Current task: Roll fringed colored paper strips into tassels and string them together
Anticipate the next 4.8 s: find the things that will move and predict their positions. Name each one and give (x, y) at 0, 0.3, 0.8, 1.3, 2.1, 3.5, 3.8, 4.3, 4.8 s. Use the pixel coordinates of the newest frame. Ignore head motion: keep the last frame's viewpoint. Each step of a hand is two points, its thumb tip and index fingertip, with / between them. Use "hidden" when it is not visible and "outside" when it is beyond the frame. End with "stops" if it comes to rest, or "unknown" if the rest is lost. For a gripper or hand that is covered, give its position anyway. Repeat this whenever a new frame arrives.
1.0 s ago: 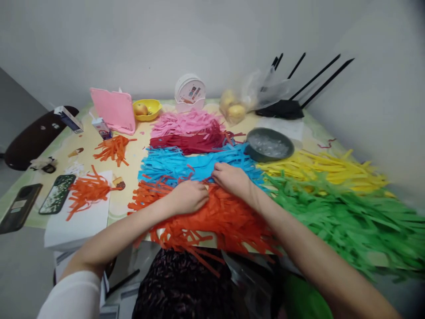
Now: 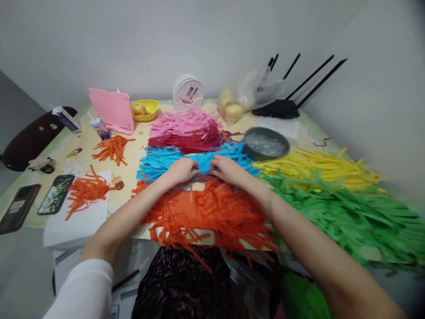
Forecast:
blue fringed paper strip: (203, 164) (205, 161) (197, 150) (77, 89) (183, 188) (199, 193) (199, 195) (194, 191) (196, 192)
left hand: (198, 171)/(198, 171) (201, 166)/(200, 165) (179, 144)/(181, 142) (50, 92)/(41, 97) (168, 190)/(172, 194) (166, 194)/(174, 202) (185, 199)/(179, 196) (183, 192)/(174, 198) (185, 198)/(171, 198)
right hand: (210, 172)/(211, 172) (210, 168)/(210, 167) (200, 169)/(198, 159) (216, 156)/(211, 144) (198, 187)/(191, 186) (246, 198)/(228, 201) (239, 192)/(225, 204) (203, 191)/(207, 197) (205, 194)/(210, 198)

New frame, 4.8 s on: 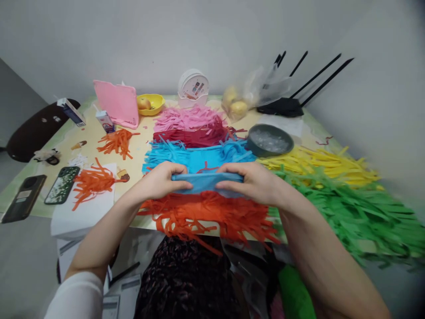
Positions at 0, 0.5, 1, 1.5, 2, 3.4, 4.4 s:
blue fringed paper strip: (206, 182) (206, 182) (205, 180) (204, 182) (204, 182) (204, 189) (196, 189)
left hand: (195, 188)/(180, 188) (185, 179)/(192, 177) (184, 184)/(188, 189) (191, 187)/(191, 177) (189, 182)/(191, 181) (186, 194)/(190, 202) (182, 187)/(190, 184)
right hand: (214, 184)/(219, 188) (224, 183)/(217, 180) (225, 179)/(221, 181) (217, 182)/(214, 181) (220, 185)/(213, 182) (224, 190)/(217, 193) (192, 195)/(192, 194)

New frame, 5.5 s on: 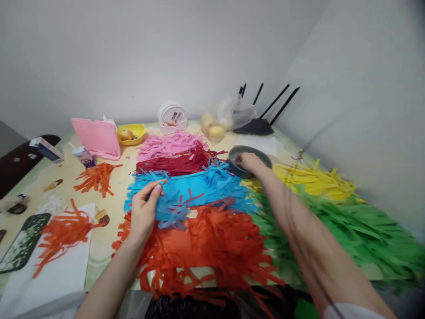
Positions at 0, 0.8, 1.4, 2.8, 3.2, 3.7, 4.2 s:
blue fringed paper strip: (166, 202) (176, 218) (178, 233) (187, 255) (187, 256) stops
left hand: (161, 186)/(164, 191) (176, 215)/(177, 215) (176, 241)/(178, 245) (181, 250)/(179, 253) (183, 252)/(177, 254) (178, 249)/(179, 246) (179, 248)/(179, 245)
right hand: (231, 160)/(234, 157) (179, 219)/(181, 214) (180, 236)/(181, 244) (182, 246)/(183, 241) (182, 246)/(183, 245) (180, 245)/(181, 243) (183, 241)/(186, 243)

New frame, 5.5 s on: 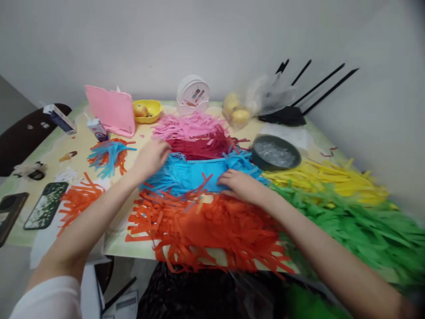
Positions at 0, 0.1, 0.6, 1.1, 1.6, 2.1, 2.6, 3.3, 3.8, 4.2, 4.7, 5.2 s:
blue fringed paper strip: (203, 174) (203, 174) (216, 174) (220, 170) (107, 124) (184, 201) (205, 213) (213, 233) (216, 232) (211, 231) (214, 228) (217, 227)
left hand: (168, 152)/(169, 151) (195, 173)/(194, 175) (210, 187)/(209, 182) (204, 163)/(204, 159) (65, 118)/(62, 114) (178, 197)/(181, 198) (177, 204)/(184, 200) (182, 235)/(195, 211) (197, 221)/(176, 221) (198, 222)/(178, 219) (199, 221)/(199, 208) (190, 211)/(201, 207)
right hand: (222, 190)/(218, 186) (221, 190)/(218, 188) (219, 180)/(220, 182) (205, 189)/(201, 180) (218, 164)/(218, 163) (187, 211)/(183, 186) (229, 208)/(218, 204) (262, 213)/(227, 220) (249, 241)/(220, 190) (219, 218)/(230, 223) (226, 217)/(231, 224) (236, 214)/(225, 212)

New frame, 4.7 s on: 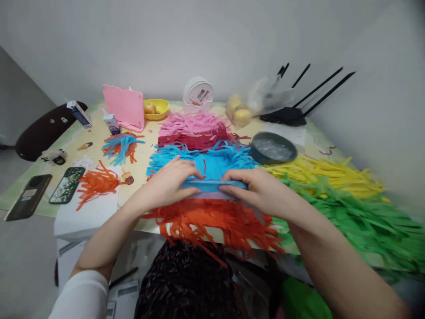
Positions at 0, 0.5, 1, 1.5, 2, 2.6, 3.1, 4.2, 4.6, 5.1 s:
blue fringed paper strip: (209, 186) (210, 184) (205, 182) (208, 181) (206, 180) (204, 183) (207, 184) (202, 192) (200, 180) (180, 159)
left hand: (198, 192)/(199, 183) (192, 181)/(201, 180) (189, 184)/(193, 193) (195, 183)/(194, 177) (192, 179)/(195, 178) (194, 185)/(185, 190) (194, 184)/(200, 184) (188, 191)/(199, 194) (195, 175)/(201, 175) (175, 144)/(175, 145)
right hand: (220, 187)/(225, 194) (229, 185)/(220, 184) (228, 183)/(221, 190) (222, 185)/(218, 175) (225, 181)/(220, 181) (220, 185)/(213, 179) (220, 186)/(215, 184) (198, 197)/(198, 201) (199, 178)/(194, 179) (245, 139)/(242, 140)

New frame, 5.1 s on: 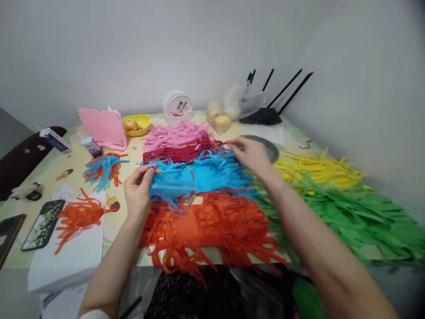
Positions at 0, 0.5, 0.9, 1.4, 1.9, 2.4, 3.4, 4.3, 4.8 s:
blue fringed paper strip: (163, 183) (164, 185) (169, 193) (163, 215) (166, 223) (167, 227) (160, 231) (69, 233) (71, 227)
left hand: (155, 169)/(156, 169) (165, 172)/(166, 168) (179, 183)/(180, 182) (179, 198)/(179, 199) (182, 205)/(183, 207) (184, 208)/(183, 209) (178, 208)/(178, 205) (102, 220)/(107, 219) (132, 191)/(132, 190)
right hand: (227, 150)/(225, 151) (241, 139)/(242, 144) (194, 182)/(194, 179) (182, 200)/(179, 195) (184, 205)/(184, 203) (186, 207)/(182, 206) (185, 202)/(186, 207) (189, 193)/(188, 193) (193, 157)/(188, 156)

